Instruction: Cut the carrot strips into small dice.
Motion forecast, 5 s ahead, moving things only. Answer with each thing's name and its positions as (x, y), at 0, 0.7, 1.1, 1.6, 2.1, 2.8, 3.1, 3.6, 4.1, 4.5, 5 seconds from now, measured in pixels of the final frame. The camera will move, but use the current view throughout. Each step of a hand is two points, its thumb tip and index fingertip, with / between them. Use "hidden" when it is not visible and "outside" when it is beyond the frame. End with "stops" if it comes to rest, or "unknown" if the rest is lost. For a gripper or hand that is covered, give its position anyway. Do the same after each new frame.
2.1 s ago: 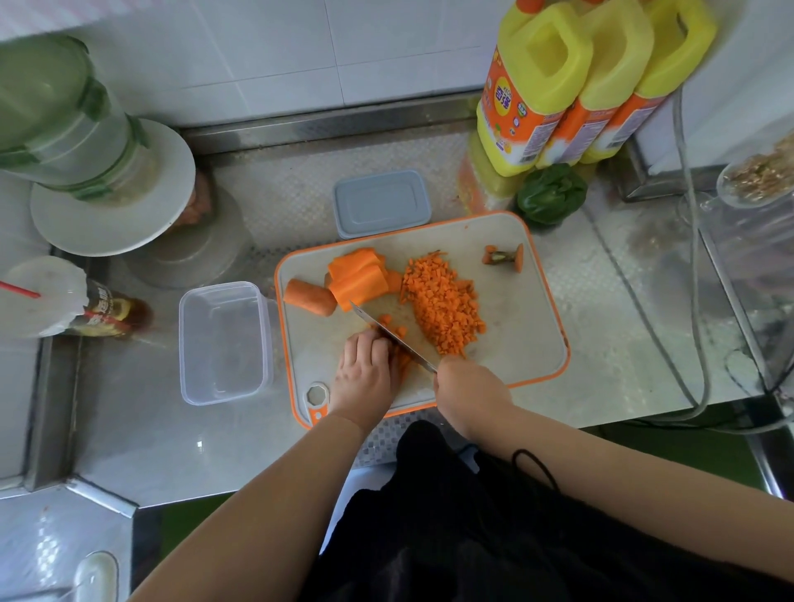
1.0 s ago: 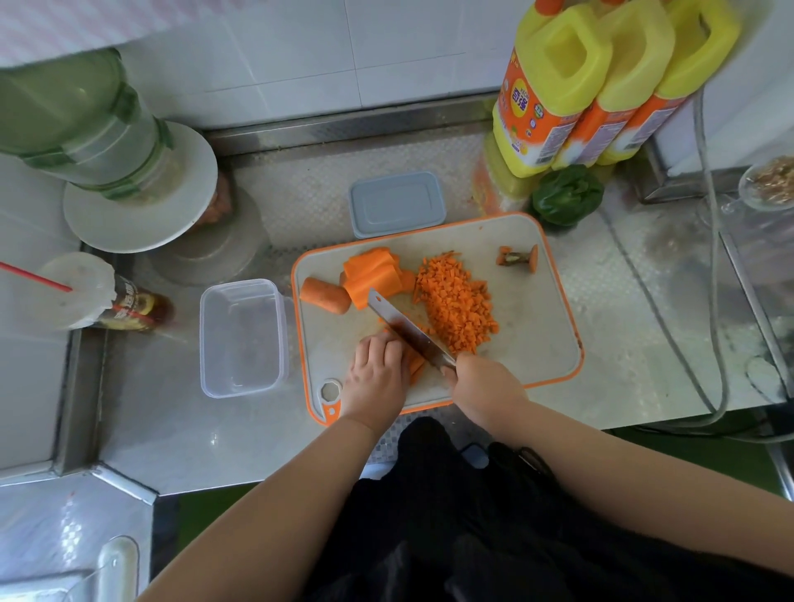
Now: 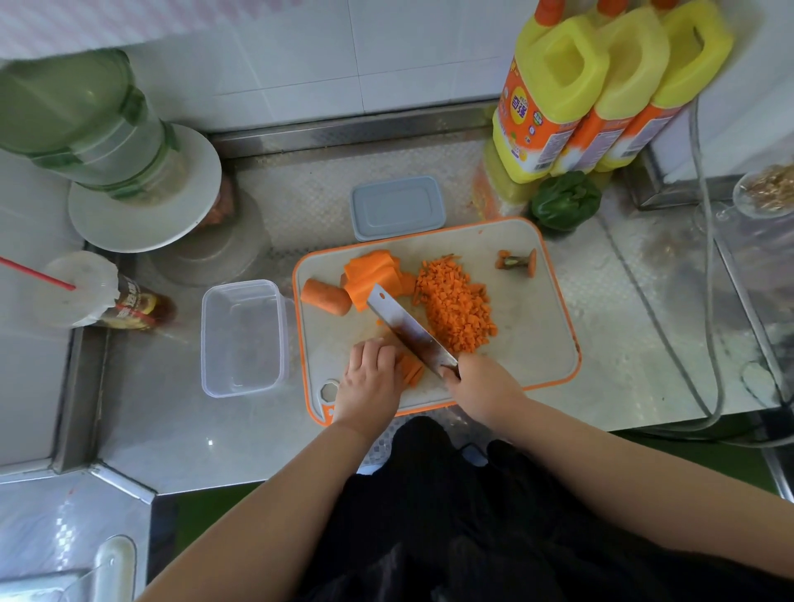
steel cleaver with black handle: (414, 333) (402, 349) (396, 339) (401, 353) (391, 342) (394, 357) (387, 352) (394, 361) (380, 353) (387, 350) (380, 363)
left hand: (395, 363)/(389, 359) (396, 363)/(387, 362) (395, 365)/(388, 364) (390, 364)/(385, 367) (390, 364)/(388, 365) (387, 370)/(381, 371) (388, 370)/(382, 371) (381, 375)/(380, 375) stops
right hand: (443, 365)/(458, 378) (452, 386)/(448, 395) (438, 375)/(442, 381) (441, 383)/(447, 395) (426, 373)/(439, 381) (435, 392)/(438, 395) (424, 384)/(430, 392) (429, 390)/(442, 400) (422, 386)/(426, 389) (423, 379)/(436, 387) (424, 396)/(426, 396)

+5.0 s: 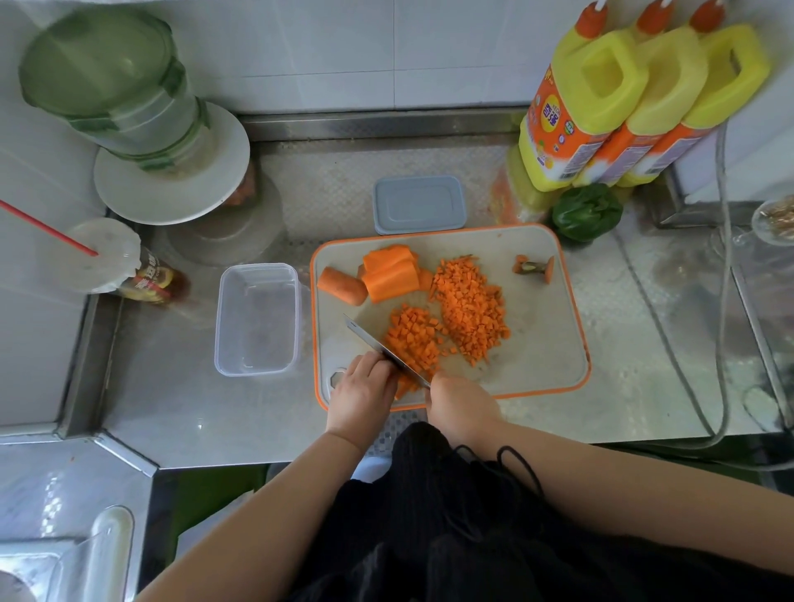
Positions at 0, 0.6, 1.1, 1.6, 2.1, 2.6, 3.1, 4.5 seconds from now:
steel cleaver with black handle: (392, 356) (399, 358) (391, 354) (396, 359) (383, 342) (389, 364) (392, 338) (445, 312)
left hand: (394, 373)/(390, 373) (391, 377)/(390, 377) (388, 378)/(389, 377) (399, 388)/(395, 389) (393, 380)/(391, 384) (392, 386)/(389, 383) (388, 384)/(385, 388) (402, 345)/(414, 336)
right hand: (434, 392)/(435, 393) (431, 385)/(444, 392) (427, 383)/(437, 388) (429, 387)/(442, 392) (415, 374)/(429, 379) (424, 387)/(435, 396) (423, 372)/(438, 381) (467, 352)/(498, 367)

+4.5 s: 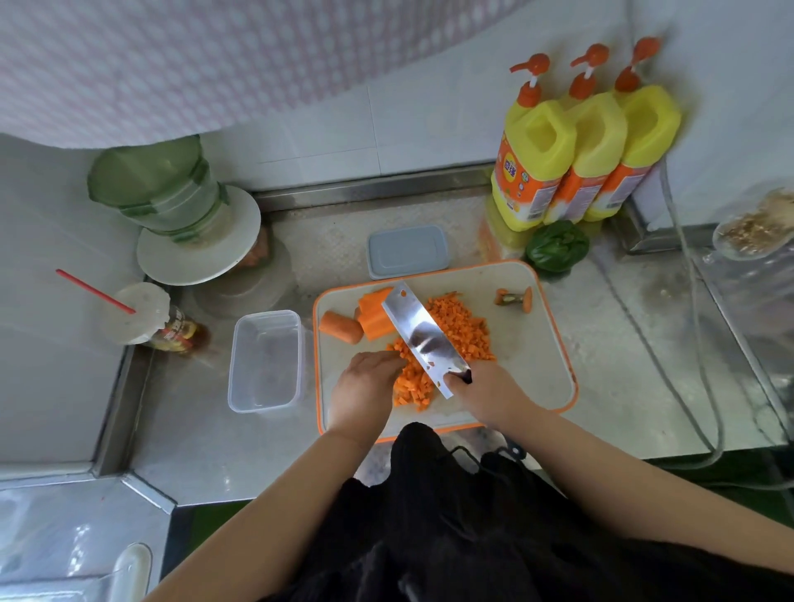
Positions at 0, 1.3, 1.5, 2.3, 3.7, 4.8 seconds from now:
steel cleaver with black handle: (426, 340) (459, 325) (439, 350) (431, 359) (475, 302) (469, 306)
bunch of carrot strips: (412, 379) (412, 379) (405, 379) (437, 352) hidden hidden
small stack of rectangular carrot slices: (377, 319) (377, 319) (377, 319) (377, 319) (389, 309) (375, 302)
left hand: (392, 373)/(402, 365) (405, 348)/(400, 345) (363, 336)/(377, 313) (346, 338)/(344, 317) (407, 337)/(405, 323) (377, 312)/(374, 300)
right hand: (449, 375)/(476, 386) (481, 359)/(503, 369) (465, 364)/(497, 384) (454, 381)/(465, 407) (505, 314)/(504, 353) (498, 320)/(500, 360)

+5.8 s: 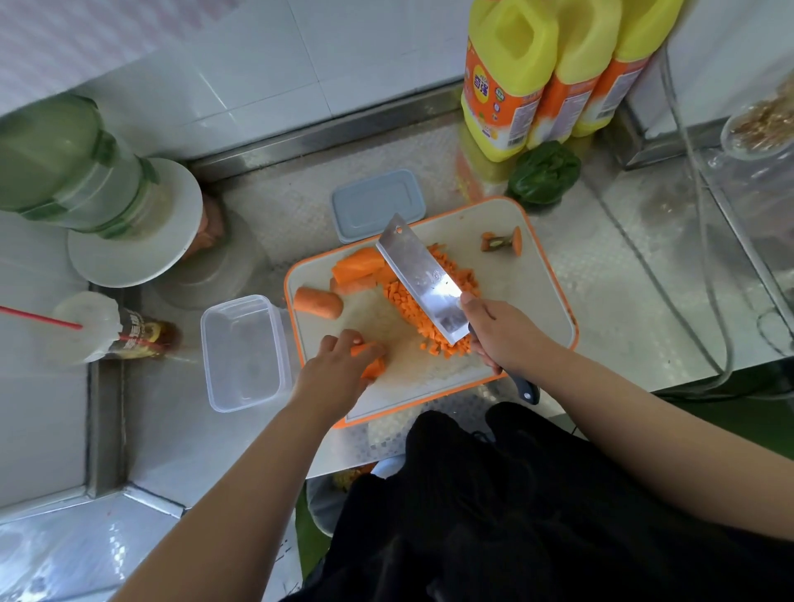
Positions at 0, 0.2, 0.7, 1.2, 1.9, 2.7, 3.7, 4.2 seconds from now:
steel cleaver with black handle: (426, 281) (427, 278) (440, 258) (455, 253) (455, 251) (466, 247) (464, 247) (453, 243)
bunch of broad carrot slices: (360, 268) (360, 268) (367, 262) (365, 266) (359, 272) (381, 259) (361, 264) (362, 269)
left hand: (368, 380)/(376, 348) (366, 380)/(374, 348) (372, 272)/(359, 238) (356, 269)/(358, 247) (358, 280)/(357, 256) (393, 274)/(405, 254) (352, 251)/(367, 240) (366, 285)/(370, 241)
right hand: (462, 290)/(474, 334) (462, 288)/(477, 329) (472, 271)/(487, 315) (489, 265)/(498, 311) (489, 264)/(499, 310) (501, 261)/(505, 309) (498, 261)/(504, 307) (488, 256)/(499, 304)

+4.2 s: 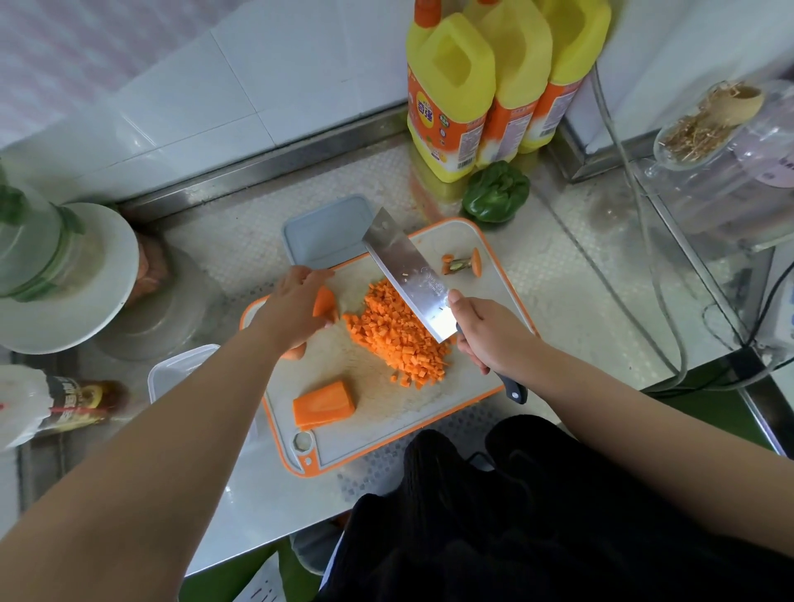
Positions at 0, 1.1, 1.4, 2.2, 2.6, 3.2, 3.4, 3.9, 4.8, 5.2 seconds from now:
steel cleaver with black handle: (412, 277) (403, 293) (375, 319) (348, 302) (334, 304) (333, 301) (331, 302) (355, 365) (360, 331) (373, 351)
small stack of rectangular carrot slices: (323, 405) (323, 405) (323, 405) (323, 405) (323, 405) (323, 405) (323, 405) (323, 405) (331, 394) (353, 402)
bunch of broad carrot slices: (323, 303) (313, 296) (272, 353) (329, 400) (333, 401) (339, 393) (342, 392) (285, 381) (301, 383) (301, 383)
left hand: (328, 320)/(328, 272) (319, 308)/(308, 278) (288, 335)/(284, 335) (306, 355)/(343, 351) (319, 352)/(349, 351) (289, 355)/(349, 350) (336, 373)/(357, 360) (282, 372)/(296, 356) (326, 397)/(338, 376) (355, 406)/(356, 381)
right hand: (449, 287)/(465, 335) (440, 303)/(454, 349) (408, 323)/(432, 363) (358, 374)/(375, 376) (353, 376)/(373, 367) (353, 377)/(366, 363) (348, 378)/(361, 360) (391, 383)/(418, 392) (394, 356)/(415, 370) (411, 374)/(436, 384)

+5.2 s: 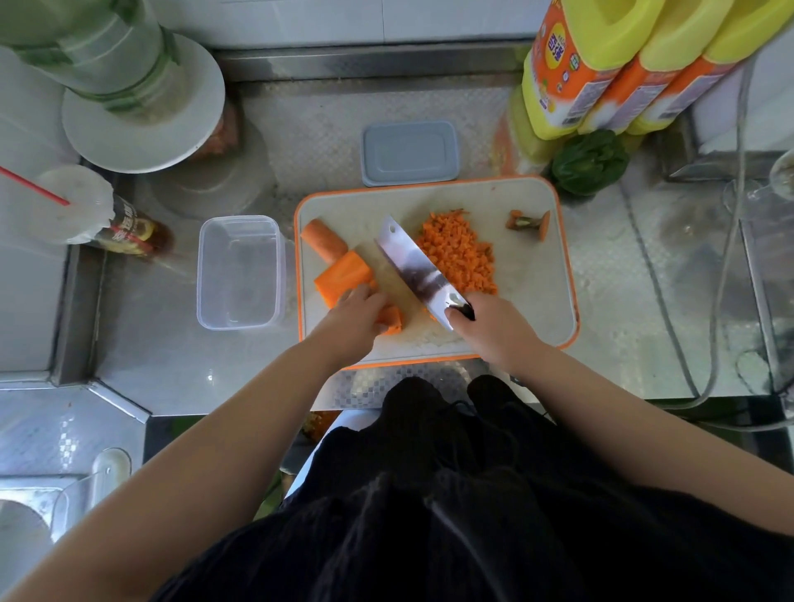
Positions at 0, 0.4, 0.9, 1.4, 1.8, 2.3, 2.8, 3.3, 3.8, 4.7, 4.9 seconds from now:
steel cleaver with black handle: (422, 273) (434, 288) (433, 284) (416, 310) (408, 320) (406, 319) (407, 310) (403, 322) (397, 315) (389, 319) (391, 313)
small stack of rectangular carrot slices: (381, 319) (382, 324) (397, 334) (399, 332) (397, 334) (400, 333) (395, 331) stops
left hand: (382, 322)/(389, 301) (385, 332)/(384, 299) (379, 363)/(396, 325) (396, 332)/(393, 332) (398, 332)/(393, 330) (395, 330)/(393, 329) (393, 334)/(391, 334) (393, 330)/(391, 331) (390, 335)/(390, 335) stops
right hand: (449, 307)/(472, 322) (463, 320)/(489, 335) (461, 319)/(487, 331) (458, 329)/(481, 337) (453, 331)/(472, 338) (465, 332)/(467, 339) (447, 327)/(474, 333) (468, 335)/(466, 343) (437, 328)/(463, 337) (434, 333)/(447, 337) (429, 329)/(451, 337)

